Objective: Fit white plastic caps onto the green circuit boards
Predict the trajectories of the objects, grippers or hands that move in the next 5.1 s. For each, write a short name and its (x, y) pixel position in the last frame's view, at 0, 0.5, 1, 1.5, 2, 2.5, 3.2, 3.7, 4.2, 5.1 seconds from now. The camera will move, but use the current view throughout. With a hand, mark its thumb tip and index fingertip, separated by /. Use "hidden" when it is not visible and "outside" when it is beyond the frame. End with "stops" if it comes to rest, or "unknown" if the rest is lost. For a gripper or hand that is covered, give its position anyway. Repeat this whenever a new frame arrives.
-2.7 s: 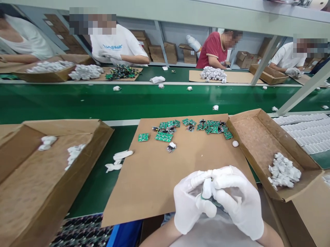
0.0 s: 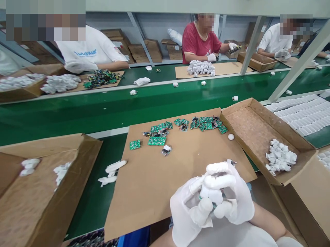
green circuit board with white cap: (211, 193) (209, 190) (210, 191) (214, 189) (174, 157) (196, 101) (225, 93) stops
small green circuit board: (232, 163) (232, 163) (232, 163) (232, 163) (232, 163) (232, 163) (230, 162) (208, 162) (198, 162) (203, 171)
left hand: (208, 194)/(204, 200) (207, 189)/(206, 181) (209, 195)/(206, 178) (213, 198)/(210, 174) (182, 169)/(176, 148) (188, 170)/(187, 161) (227, 167)/(232, 162) (209, 163)/(204, 156) (192, 160)/(191, 152) (200, 177)/(195, 162)
right hand: (213, 223)/(207, 182) (208, 214)/(207, 174) (207, 217)/(211, 170) (228, 218)/(213, 168) (191, 152)/(190, 148) (204, 105)/(206, 100) (271, 141)/(270, 137) (264, 137)/(264, 134) unknown

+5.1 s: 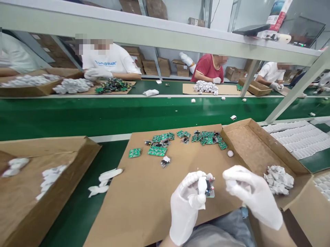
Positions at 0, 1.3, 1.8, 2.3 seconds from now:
small green circuit board: (209, 185) (199, 201) (206, 196) (207, 196)
white plastic cap: (230, 184) (198, 197) (205, 194) (203, 193)
left hand: (205, 191)/(200, 176) (200, 208)/(191, 191) (198, 197)/(196, 181) (209, 191)/(202, 182)
right hand: (228, 184)/(223, 177) (206, 201)/(198, 193) (206, 202)/(213, 175) unknown

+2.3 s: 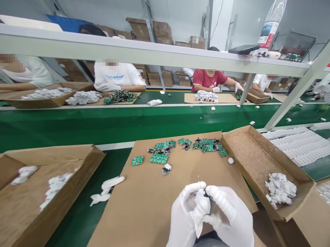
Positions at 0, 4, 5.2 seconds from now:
small green circuit board: (206, 202) (210, 202) (218, 131)
small green circuit board: (167, 169) (167, 169) (178, 176)
white plastic cap: (203, 200) (210, 198) (218, 130)
left hand: (208, 197)/(202, 189) (205, 187)/(205, 214) (182, 182)/(176, 169)

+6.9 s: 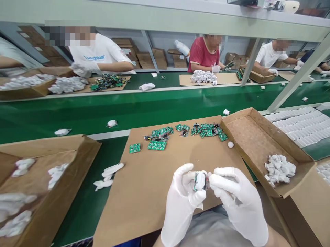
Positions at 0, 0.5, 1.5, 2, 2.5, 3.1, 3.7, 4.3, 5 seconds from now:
small green circuit board: (200, 182) (203, 187) (203, 201) (204, 196) (210, 193) (210, 188) (211, 194) (207, 193) (210, 200)
white plastic cap: (210, 178) (209, 185) (207, 201) (206, 195) (210, 193) (207, 185) (209, 193) (206, 191) (209, 199)
left hand: (204, 189)/(193, 167) (212, 197)/(200, 177) (218, 205)/(206, 185) (214, 202)/(199, 180) (211, 196)/(205, 180) (204, 179)/(212, 198) (213, 195)/(205, 180) (207, 194)/(198, 182) (214, 198)/(203, 189)
right hand: (218, 188)/(205, 184) (216, 200)/(205, 191) (210, 192)/(213, 204) (207, 190)/(212, 195) (211, 190)/(216, 193) (212, 208)/(213, 175) (227, 230)/(214, 181) (231, 215)/(220, 175) (218, 234)/(204, 184)

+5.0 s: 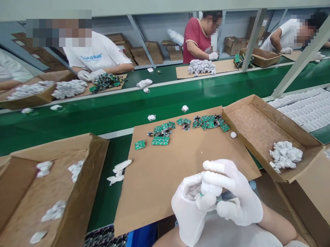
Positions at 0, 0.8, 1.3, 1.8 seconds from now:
small green circuit board: (210, 189) (209, 173) (211, 176) (212, 186)
white plastic cap: (211, 187) (209, 170) (210, 173) (212, 180)
left hand: (217, 186)/(206, 178) (194, 168)/(209, 175) unknown
right hand: (221, 219)/(205, 173) (213, 178)/(214, 155) (202, 178)/(195, 170) (213, 189)/(207, 173)

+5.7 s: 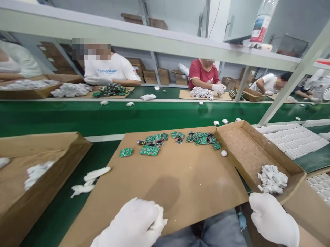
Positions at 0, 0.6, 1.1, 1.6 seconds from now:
panel of green circuit boards: (150, 150) (150, 150) (153, 152) (179, 154)
right hand: (255, 214)/(258, 216) (209, 169)/(213, 172) (193, 149)/(196, 151) (187, 152)/(186, 147)

